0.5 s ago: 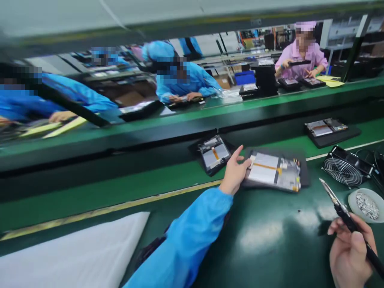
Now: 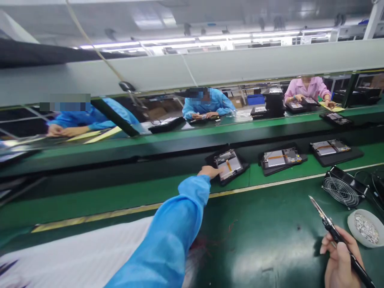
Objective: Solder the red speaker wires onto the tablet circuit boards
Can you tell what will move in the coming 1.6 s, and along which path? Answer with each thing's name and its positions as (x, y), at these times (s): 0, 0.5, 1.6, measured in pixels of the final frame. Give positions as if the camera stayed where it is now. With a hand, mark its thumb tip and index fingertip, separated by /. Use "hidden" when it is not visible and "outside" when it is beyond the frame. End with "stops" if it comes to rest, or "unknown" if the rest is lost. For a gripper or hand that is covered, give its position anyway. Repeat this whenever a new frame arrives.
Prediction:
black soldering iron: (336, 235) (339, 237) (341, 245)
open tablet on thin black mat: (228, 166) hidden (281, 236)
right hand: (338, 243)/(335, 232) (341, 242)/(338, 231) (341, 261)/(344, 246)

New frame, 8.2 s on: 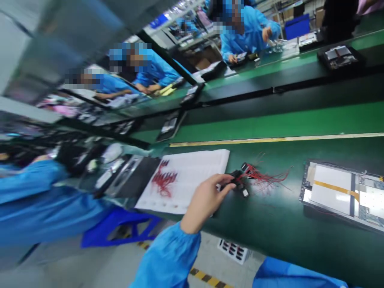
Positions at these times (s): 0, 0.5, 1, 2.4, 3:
small black speaker with red wires: (221, 186) (230, 182) (304, 164) hidden (302, 171)
left hand: (233, 182)/(232, 180) (227, 187)/(226, 184) (308, 168)/(300, 164) (333, 159)/(340, 160) (353, 194)/(360, 193)

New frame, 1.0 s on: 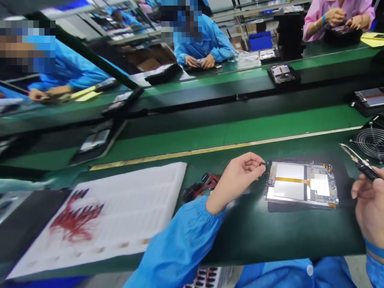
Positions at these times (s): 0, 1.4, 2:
black soldering iron: hidden (370, 177) (333, 193)
left hand: (268, 169)/(262, 167) (293, 158)/(298, 158) (306, 184)/(310, 182)

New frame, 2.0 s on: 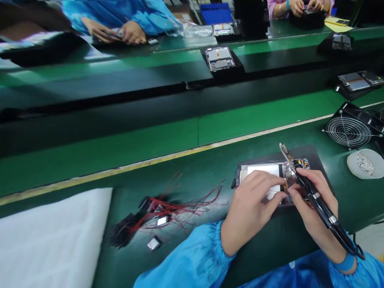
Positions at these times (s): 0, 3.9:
black soldering iron: (312, 194) (342, 216)
left hand: (283, 189)/(287, 186) (278, 188)/(280, 198)
right hand: (294, 186)/(295, 171) (355, 237)/(348, 216)

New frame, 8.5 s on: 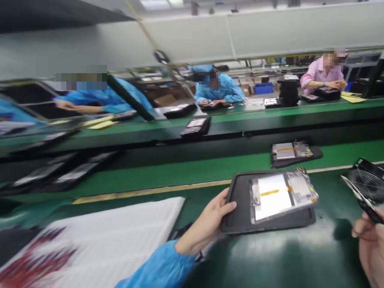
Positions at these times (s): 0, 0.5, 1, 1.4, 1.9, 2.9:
black soldering iron: hidden outside (364, 240) (372, 243) (363, 268) hidden
open tablet on black foam tray: (282, 196) (330, 234) (316, 227) (317, 227) (313, 226) (313, 226)
left hand: (237, 200)/(237, 189) (290, 243)/(301, 234) (273, 226)/(285, 205) (282, 261)/(290, 273) (326, 242)/(328, 248) (319, 239)/(321, 250)

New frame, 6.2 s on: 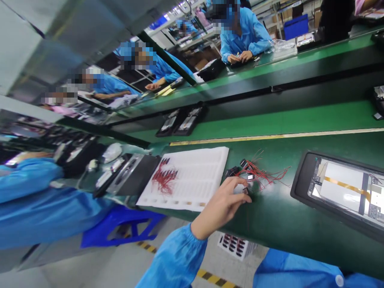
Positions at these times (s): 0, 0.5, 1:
left hand: (240, 195)/(249, 204) (239, 200)/(238, 209) (343, 192)/(345, 197)

